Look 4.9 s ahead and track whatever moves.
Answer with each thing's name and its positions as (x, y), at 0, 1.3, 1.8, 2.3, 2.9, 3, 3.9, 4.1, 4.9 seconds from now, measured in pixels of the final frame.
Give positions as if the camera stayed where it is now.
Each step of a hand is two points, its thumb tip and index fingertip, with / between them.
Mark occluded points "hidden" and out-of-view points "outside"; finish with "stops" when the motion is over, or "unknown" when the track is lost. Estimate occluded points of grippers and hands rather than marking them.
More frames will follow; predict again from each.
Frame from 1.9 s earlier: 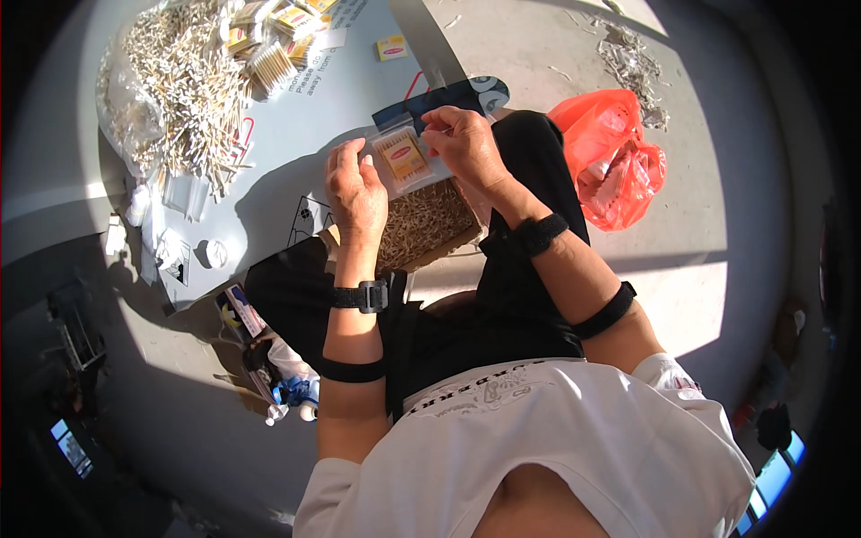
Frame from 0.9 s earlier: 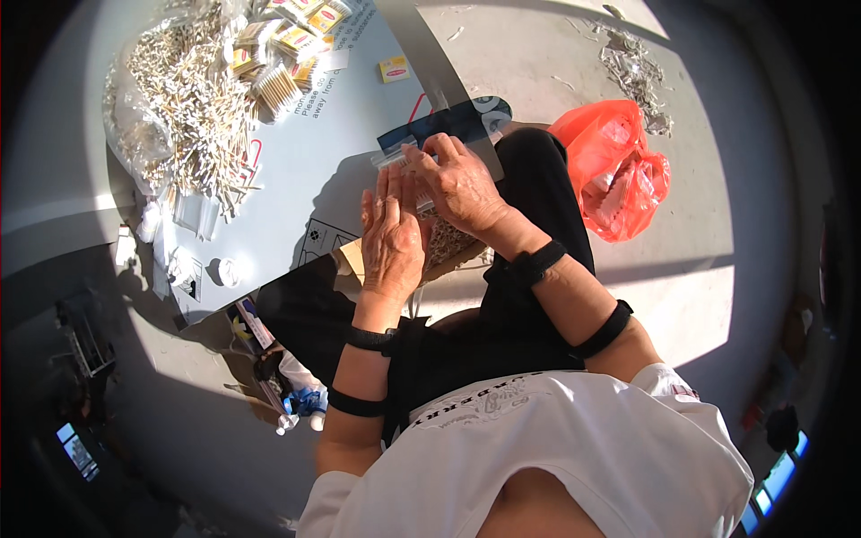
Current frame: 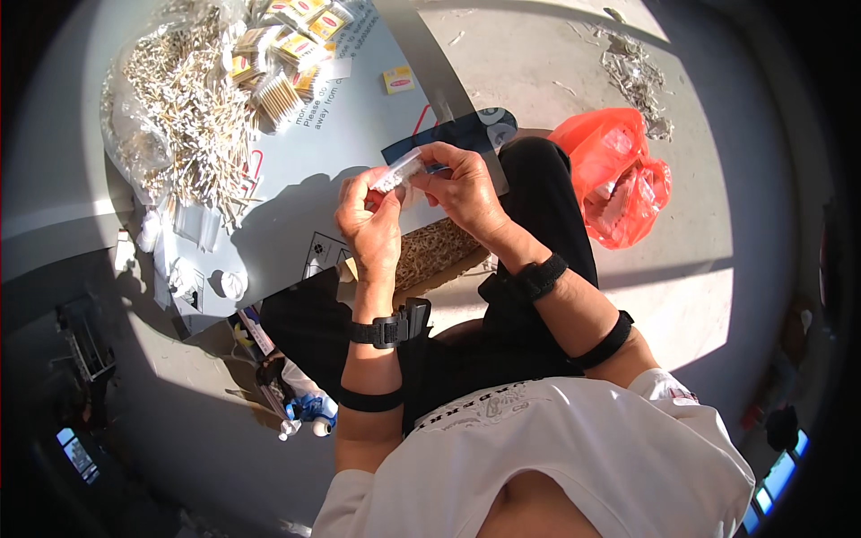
clear packet of cotton swabs with yellow label: (398, 175) (408, 203) (411, 204) (405, 209) (313, 30) (297, 8) stops
empty clear plastic bag: hidden hidden hidden hidden hidden hidden (208, 205) (207, 203) (346, 223)
left hand: (396, 191)/(380, 168) (401, 213)/(404, 196) (405, 207)/(406, 200) (406, 212)/(400, 203) (358, 223)/(364, 229) (354, 229)/(359, 237) (213, 217)/(208, 219) (216, 212)/(216, 215) (251, 270)/(244, 269)
right hand: (414, 185)/(410, 163) (426, 209)/(414, 194) (427, 208)/(418, 196) (419, 201)/(418, 196) (322, 2)/(325, 13) outside/(309, 9) (362, 231)/(360, 230) (363, 230)/(361, 228) (341, 226)/(336, 234)

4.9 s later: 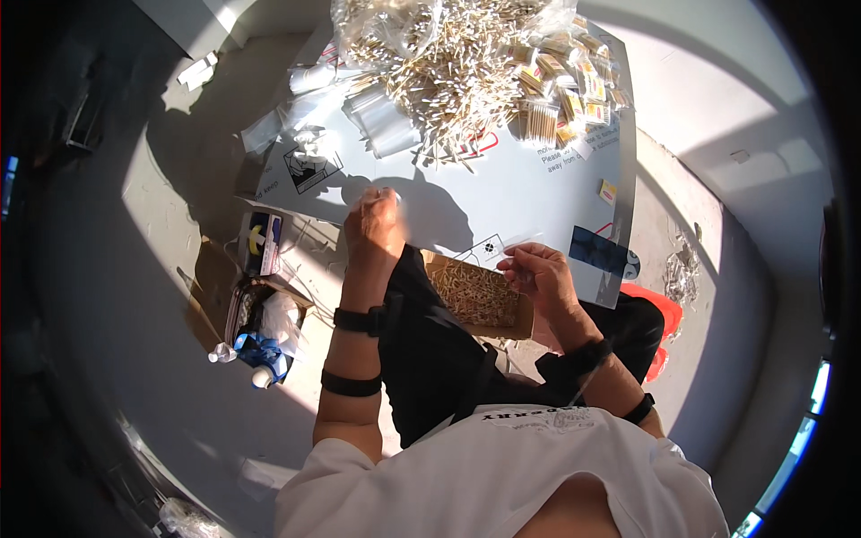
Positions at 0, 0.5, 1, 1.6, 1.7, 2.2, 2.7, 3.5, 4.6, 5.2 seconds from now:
empty clear plastic bag: (522, 250) (556, 269) (591, 281) (604, 291) (611, 291) (621, 298) (650, 279) (638, 268) (633, 263) (619, 259)
left hand: (397, 212)/(394, 205) (365, 202)/(364, 196) (392, 187)/(388, 187) (564, 268)/(560, 270) (566, 271)/(564, 274) (592, 285)/(586, 290) (610, 268)/(613, 269) (617, 246)/(622, 245) (614, 239)/(612, 238) (602, 235)/(602, 236)
right hand: (515, 249)/(505, 250) (533, 264)/(527, 267) (553, 270)/(547, 276) (578, 278)/(576, 278) (592, 277)/(591, 279) (593, 280)/(587, 287) (619, 289)/(610, 305) (617, 264)/(610, 265) (614, 262)/(609, 265) (587, 265)/(585, 273)

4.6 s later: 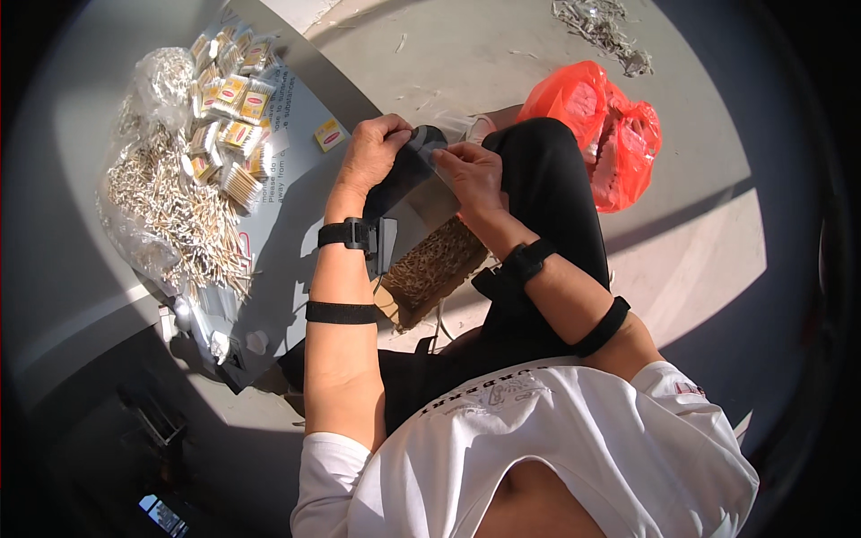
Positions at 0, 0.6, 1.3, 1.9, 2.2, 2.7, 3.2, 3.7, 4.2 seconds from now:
small bunch of cotton swabs: hidden hidden (238, 271) (300, 220) (302, 232) (318, 227) (317, 225) (327, 229) (326, 211)
left hand: (408, 132)/(409, 131) (400, 141)/(407, 136) (266, 261)/(252, 256) (316, 234)/(288, 226) (301, 251)/(293, 249) (309, 244)/(305, 240) (286, 221)/(280, 225) (312, 233)/(307, 227) (346, 218)/(306, 194)
right hand: (434, 151)/(435, 157) (424, 178)/(437, 181) (419, 196)/(424, 193) (329, 214)/(315, 200) (321, 211)/(317, 205) (344, 232)/(342, 223) (311, 200)/(312, 193) (331, 209)/(328, 206) (338, 191)/(332, 181)

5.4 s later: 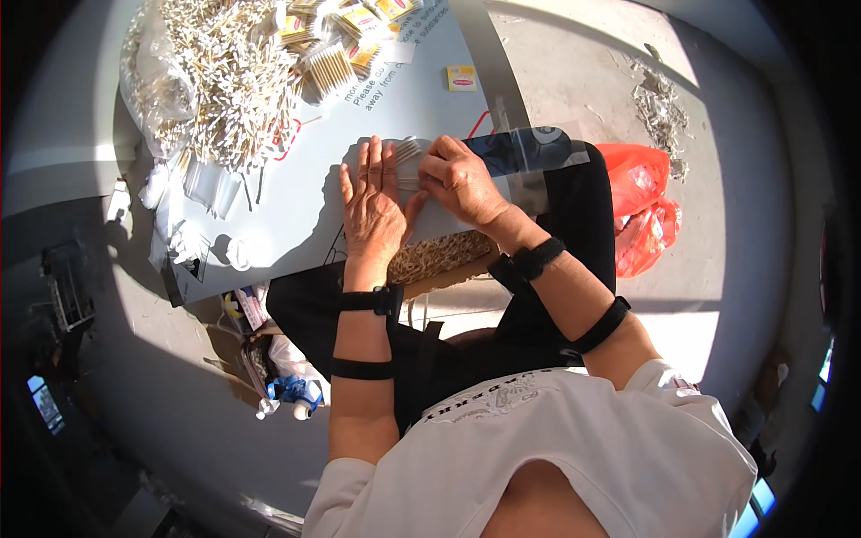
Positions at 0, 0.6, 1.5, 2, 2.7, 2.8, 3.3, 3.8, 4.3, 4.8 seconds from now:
small bunch of cotton swabs: (406, 164) (404, 163) (411, 181) (413, 179) (413, 180) (413, 180) (413, 180) (413, 180) (405, 186) (408, 185)
single cotton swab: hidden hidden hidden hidden hidden hidden hidden hidden (295, 140) (372, 140)
left hand: (422, 192)/(387, 142) (425, 190)/(387, 142) (428, 201)/(387, 157) (432, 203)/(392, 163) (433, 203)/(391, 161) (433, 203)/(390, 162) (433, 204)/(391, 161) (432, 205)/(390, 164) (333, 163)/(316, 136) (362, 147)/(358, 140)
right hand: (428, 186)/(422, 166) (424, 167)/(419, 158) (436, 196)/(431, 164) (433, 194)/(439, 178) (434, 191)/(435, 176) (434, 190)/(434, 175) (433, 193)/(433, 175) (432, 191)/(435, 176) (434, 189)/(440, 172) (436, 185)/(443, 172)

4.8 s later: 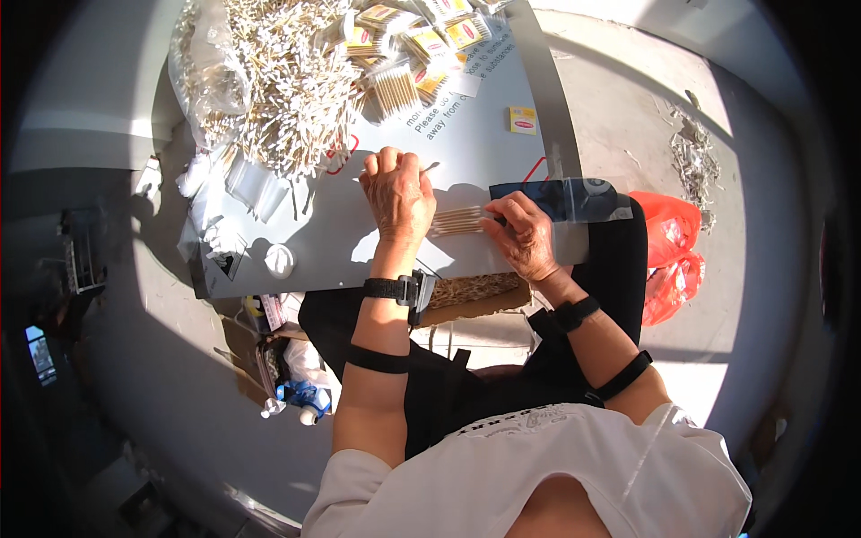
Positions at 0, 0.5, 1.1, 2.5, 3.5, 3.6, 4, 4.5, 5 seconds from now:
single cotton swab: (425, 169) (427, 192) (427, 192) hidden hidden hidden hidden hidden hidden
left hand: (413, 174)/(411, 167) (341, 166)/(335, 170) (359, 173)/(350, 183) (346, 148)/(339, 157) (401, 189)/(402, 176) (405, 182)/(406, 170) (413, 188)/(421, 179) (413, 165)/(416, 161) (450, 201)/(440, 160)
right hand: (483, 223)/(492, 212) (484, 222)/(491, 213) (485, 221)/(493, 213) (451, 203)/(454, 197) (438, 166)/(443, 162) (444, 165)/(448, 162) (467, 172)/(469, 170) (484, 177)/(487, 169) (471, 174)/(470, 168)

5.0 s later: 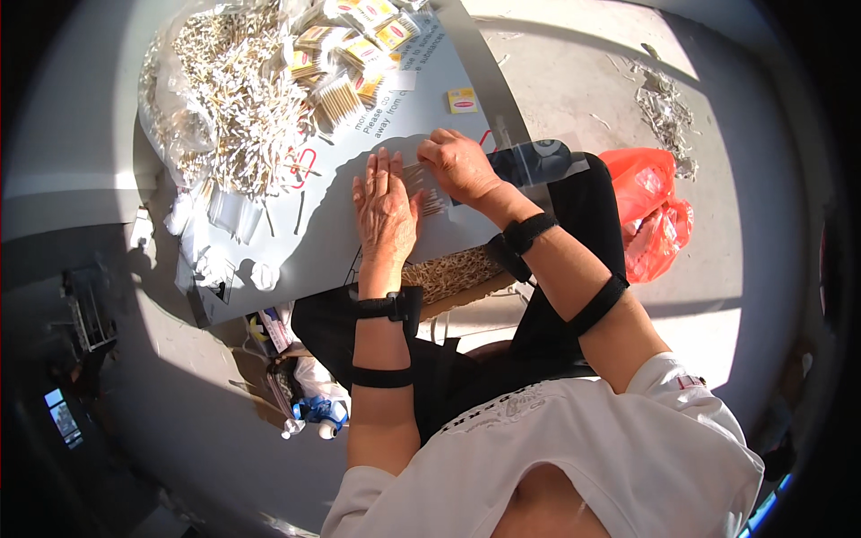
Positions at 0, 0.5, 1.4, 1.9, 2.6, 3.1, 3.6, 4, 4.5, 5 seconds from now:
left hand: (412, 192)/(394, 156) (408, 199)/(383, 171) (409, 196)/(381, 165) (408, 194)/(375, 164) (448, 226)/(414, 180) (452, 224)/(414, 178) unknown
right hand: (426, 163)/(425, 157) (438, 170)/(428, 160) (438, 170)/(429, 150) (435, 183)/(426, 153) (452, 218)/(441, 198) (453, 213)/(456, 206) (455, 217)/(459, 214) (459, 211)/(465, 212) (461, 212)/(459, 201) (458, 198)/(459, 195)

